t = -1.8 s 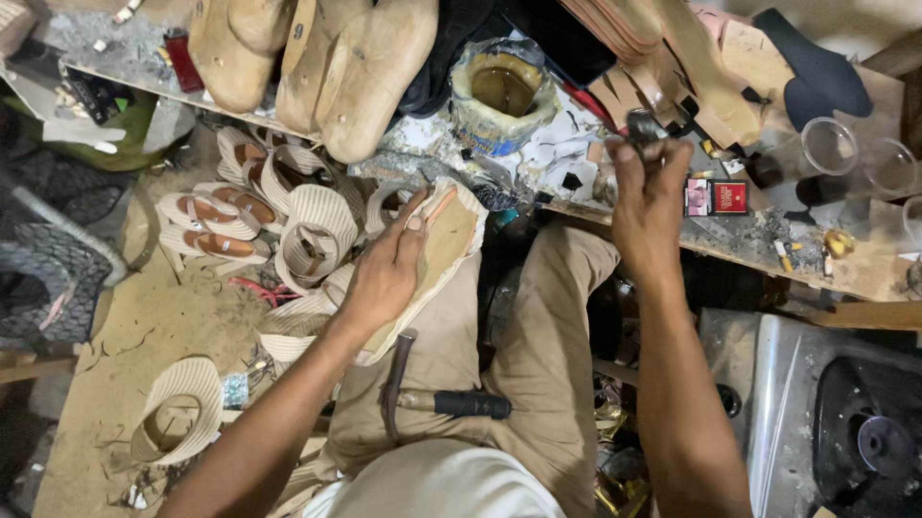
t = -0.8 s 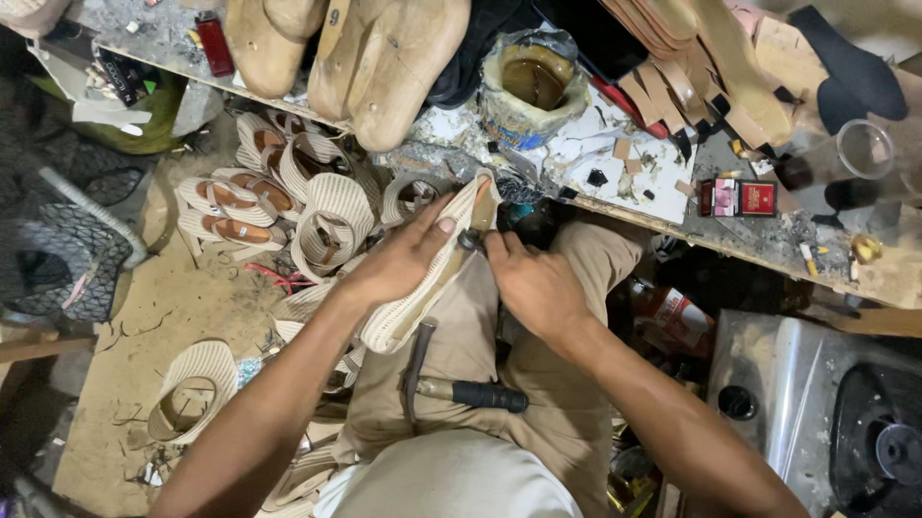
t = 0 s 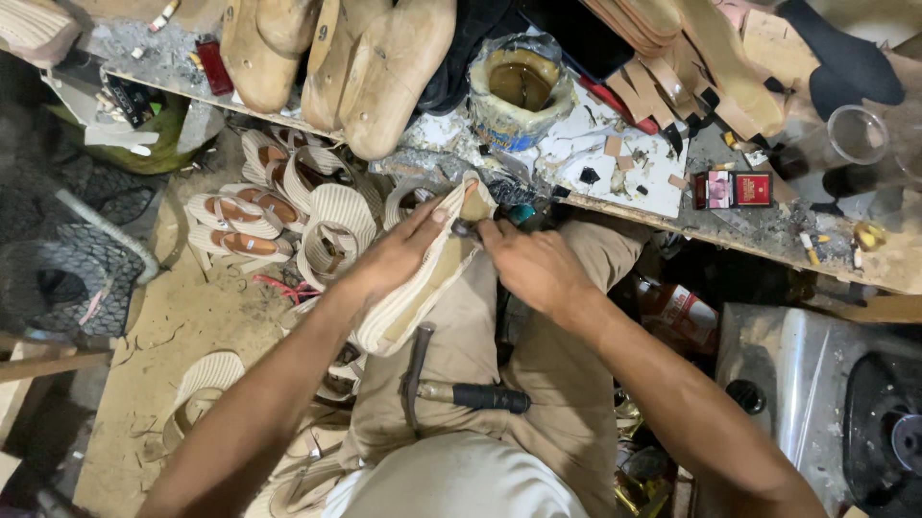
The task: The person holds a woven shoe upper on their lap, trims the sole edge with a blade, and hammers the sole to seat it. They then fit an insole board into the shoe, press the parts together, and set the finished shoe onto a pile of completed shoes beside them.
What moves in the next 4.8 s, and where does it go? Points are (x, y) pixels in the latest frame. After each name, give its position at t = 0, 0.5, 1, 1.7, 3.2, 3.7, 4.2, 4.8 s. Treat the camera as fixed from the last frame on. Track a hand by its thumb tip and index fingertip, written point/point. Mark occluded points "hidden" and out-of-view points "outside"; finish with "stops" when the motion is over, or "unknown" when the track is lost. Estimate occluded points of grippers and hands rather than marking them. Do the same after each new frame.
metal pincers: (467, 230) (489, 222) (475, 220) (486, 224) (520, 189) (529, 208) (523, 189) (490, 225)
left hand: (445, 214)/(445, 195) (459, 230)/(453, 197) (457, 203)/(467, 194) (469, 232)/(460, 184) (468, 222)/(457, 196) (473, 228)/(467, 200) (467, 221)/(458, 197) (471, 228)/(459, 196)
right hand: (506, 246)/(495, 226) (521, 237)/(517, 222) (514, 236)/(497, 209) (517, 248)/(515, 235) (488, 194)/(485, 201) (494, 192)/(495, 192) (496, 187)/(496, 189) (504, 249)/(514, 240)

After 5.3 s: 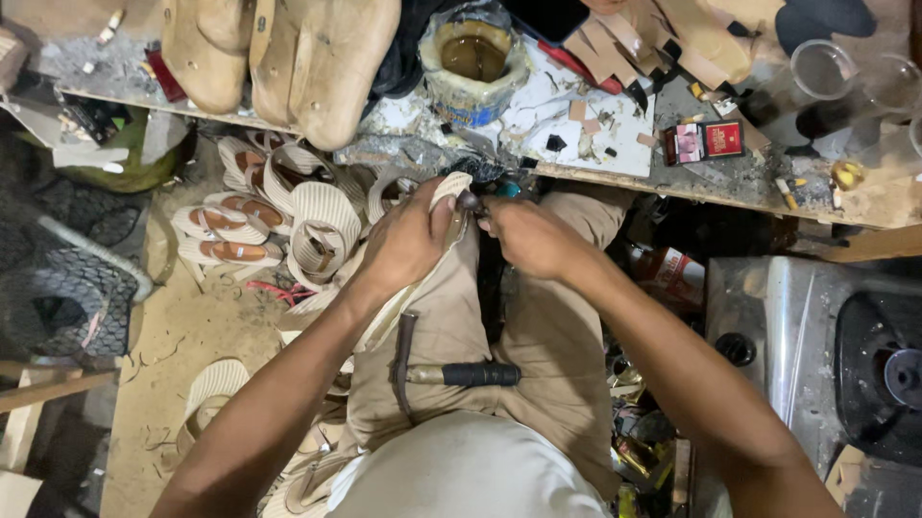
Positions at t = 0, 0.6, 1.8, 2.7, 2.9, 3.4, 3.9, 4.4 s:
cream woven shoe on wooden last: (419, 259) (426, 220) (444, 207) (412, 218) (412, 217) (443, 189) (422, 167) (445, 245)
metal pincers: (473, 206) (461, 163) (463, 164) (420, 186) (414, 190) (566, 151) (577, 107) (595, 119)
left hand: (446, 202)/(440, 180) (436, 145)/(440, 113) (432, 164)/(427, 120) (402, 139)/(425, 128) (374, 150)/(376, 130) (423, 128)/(434, 105) (367, 103)/(399, 81) (487, 184)/(492, 163)
right hand: (487, 228)/(484, 215) (506, 194)/(498, 164) (529, 189)/(510, 148) (469, 208)/(469, 175) (452, 215)/(447, 184) (551, 155)/(574, 130) (572, 142)/(588, 105) (444, 380)/(441, 352)

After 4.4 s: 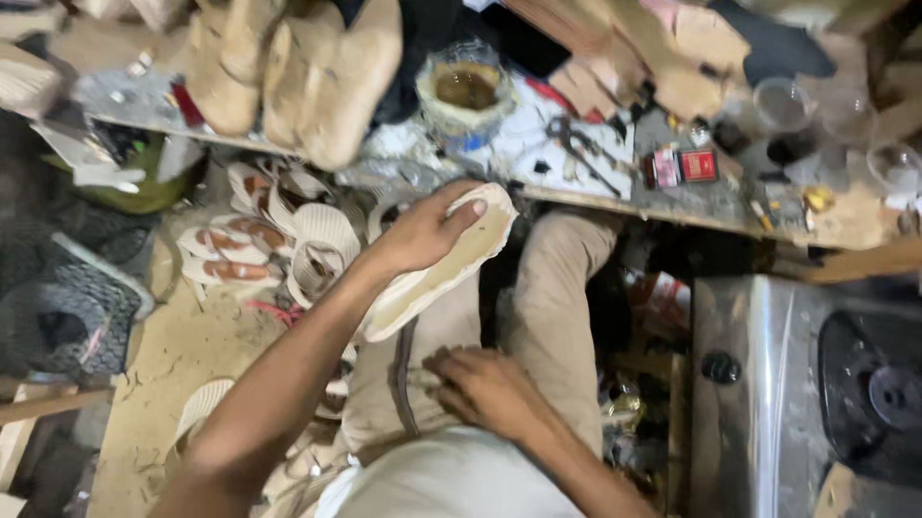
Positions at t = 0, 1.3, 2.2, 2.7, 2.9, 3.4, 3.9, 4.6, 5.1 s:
cream woven shoe on wooden last: (439, 263) (489, 287) (491, 286) (490, 288) (491, 288) (497, 287) (489, 306) (462, 283) (451, 260)
black-handled hammer: (429, 380) (705, 374) (618, 342) (681, 328) (576, 321) (576, 393) (437, 397) (448, 383) (448, 383)
left hand: (480, 206)/(485, 187) (532, 269)/(525, 264) (502, 328)/(524, 257) (502, 330)/(510, 253) (498, 332)/(509, 256) (504, 331)/(537, 256) (567, 311)/(575, 271) (492, 309)/(486, 250) (458, 269)/(465, 221)
right hand: (437, 397)/(435, 369) (712, 388)/(676, 352) (606, 340)/(587, 349) (657, 328)/(615, 328) (563, 340)/(561, 345) (554, 393)/(550, 385) (431, 424)/(432, 386) (527, 299)/(520, 281) (561, 313)/(556, 292)

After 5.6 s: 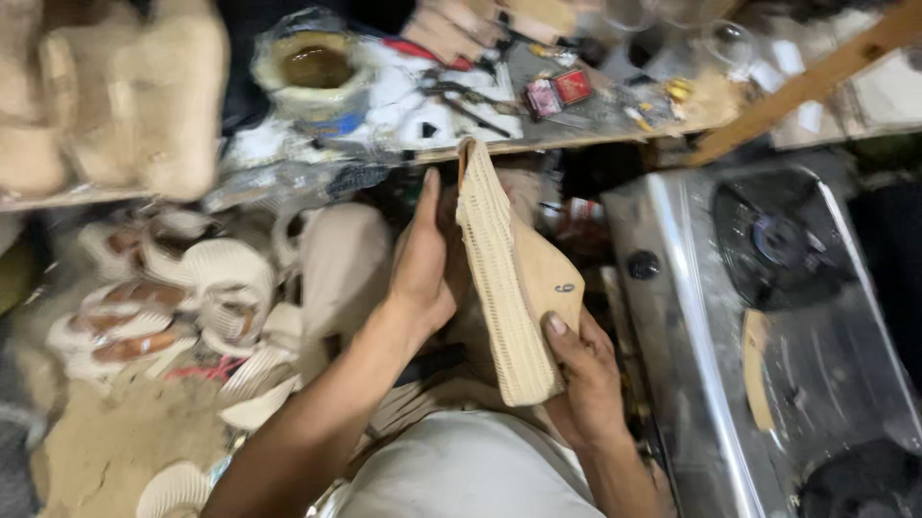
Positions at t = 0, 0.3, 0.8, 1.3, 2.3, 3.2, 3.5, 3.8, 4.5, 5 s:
cream woven shoe on wooden last: (516, 281) (680, 250) (843, 255) (621, 274) (320, 207) (382, 241) (366, 243) (403, 247) (329, 227) (364, 231)
metal pincers: (461, 99) (461, 99) (461, 99) (461, 99) (472, 62) (497, 254) (438, 257) (462, 259) (382, 236) (416, 234)
left hand: (431, 177)/(485, 174) (480, 235)/(533, 270) (353, 225)/(388, 228) (428, 194)/(473, 173) (269, 156)/(288, 155) (398, 263)/(377, 205) (385, 257)/(372, 196) (427, 270)/(413, 210) (340, 236)/(333, 186) (380, 250)/(382, 191)
right hand: (555, 318)/(535, 288) (688, 325)/(701, 298) (842, 313)/(865, 277) (689, 278)/(681, 237) (485, 70)/(493, 65) (472, 272)/(465, 257) (437, 279)/(431, 247) (483, 277)/(490, 248) (434, 247)/(413, 206) (448, 265)/(444, 243)

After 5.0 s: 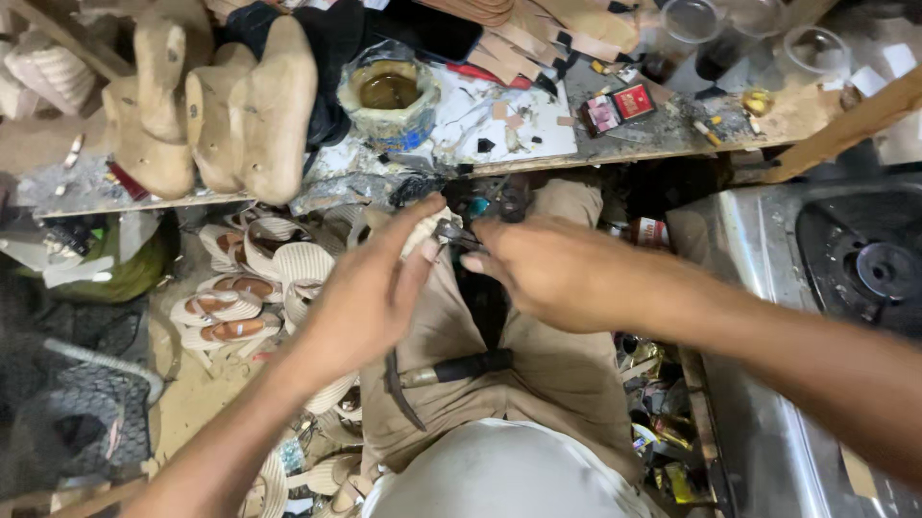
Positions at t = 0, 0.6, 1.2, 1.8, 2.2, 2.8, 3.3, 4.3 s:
cream woven shoe on wooden last: (418, 235) (413, 246) (410, 230) (405, 252) (396, 243) (396, 247) (414, 282) (399, 275)
metal pincers: (461, 237) (458, 270) (428, 246) (459, 260) (422, 268) (410, 314) (487, 300) (445, 338)
left hand: (430, 253)/(437, 199) (418, 258)/(421, 216) (399, 225)/(423, 196) (418, 269)/(426, 219) (400, 237)/(417, 218) (394, 235)/(411, 219) (433, 311)/(443, 266) (413, 341)/(421, 294)
right hand: (496, 272)/(495, 251) (455, 293)/(459, 302) (446, 274)/(443, 246) (450, 288)/(488, 307) (435, 291)/(433, 268) (429, 335)/(421, 324) (466, 322)/(462, 354) (449, 360)/(456, 378)

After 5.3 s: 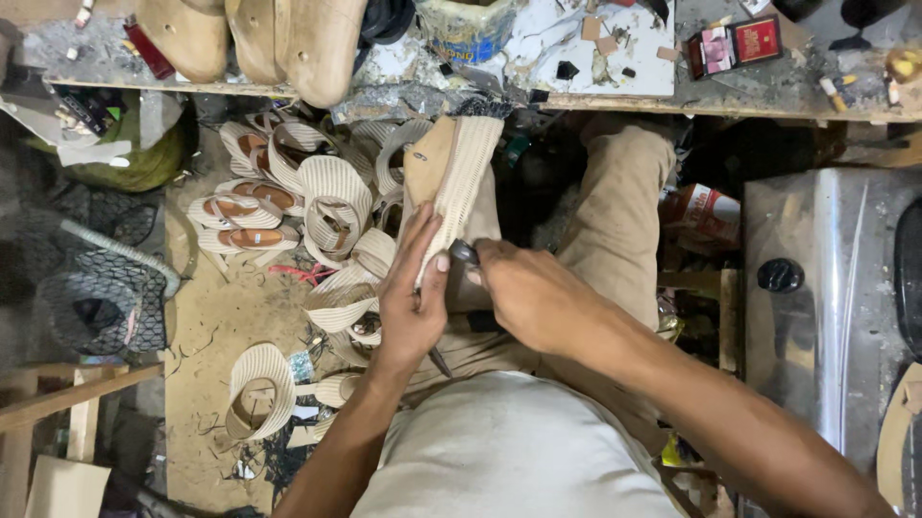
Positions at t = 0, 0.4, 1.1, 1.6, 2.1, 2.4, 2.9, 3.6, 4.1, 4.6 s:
metal pincers: (467, 255) (448, 259) (443, 280) (469, 292) (452, 289) (460, 279) (465, 280) (450, 277) (448, 264) (438, 259)
left hand: (440, 258)/(435, 219) (430, 254)/(423, 219) (419, 274)/(411, 234) (433, 289)/(418, 247) (417, 278)/(406, 235) (424, 276)/(411, 230) (425, 276)/(411, 232) (430, 273)/(413, 224) (430, 270)/(413, 221) (421, 253)/(402, 211)
right hand: (494, 279)/(488, 265) (484, 277)/(471, 256) (472, 292)/(459, 274) (461, 311)/(473, 328) (462, 312)/(471, 312) (456, 296)/(469, 312) (456, 289)/(464, 316) (493, 295)/(472, 264) (496, 282)/(471, 248) (479, 279)/(467, 244)

